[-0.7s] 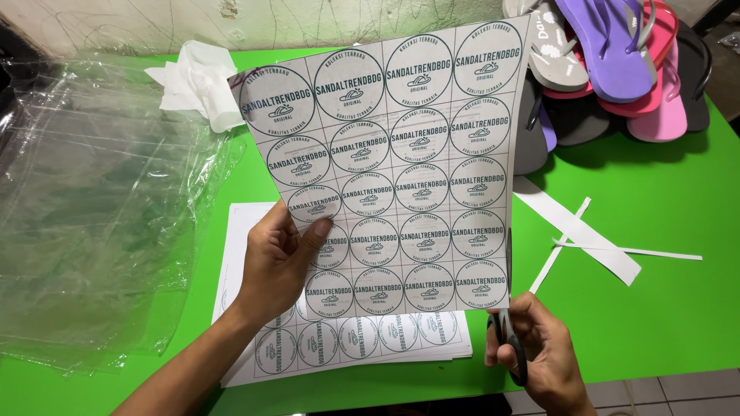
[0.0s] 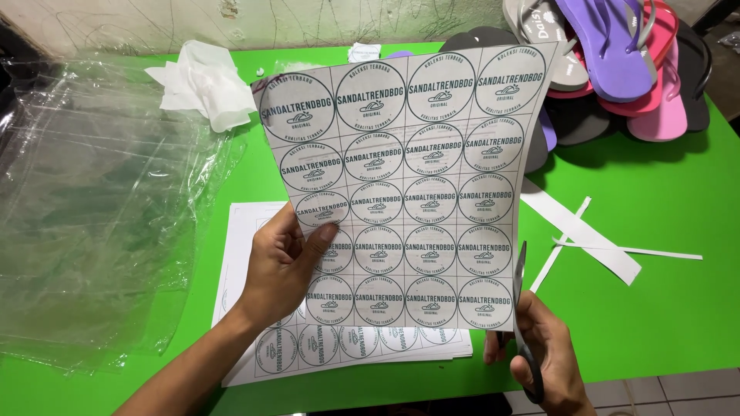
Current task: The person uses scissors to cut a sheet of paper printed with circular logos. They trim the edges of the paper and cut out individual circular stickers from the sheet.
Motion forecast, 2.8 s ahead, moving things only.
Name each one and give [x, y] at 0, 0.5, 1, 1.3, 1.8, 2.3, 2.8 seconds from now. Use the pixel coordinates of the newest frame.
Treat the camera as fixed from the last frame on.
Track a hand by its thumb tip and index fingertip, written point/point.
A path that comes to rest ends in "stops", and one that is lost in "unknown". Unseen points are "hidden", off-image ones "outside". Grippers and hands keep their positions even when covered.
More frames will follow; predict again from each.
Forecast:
right hand: [515, 364]/[488, 320] [514, 362]/[489, 319] [511, 357]/[490, 319] [509, 355]/[492, 321] [507, 350]/[495, 324] [504, 347]/[495, 323] [502, 346]/[497, 322]

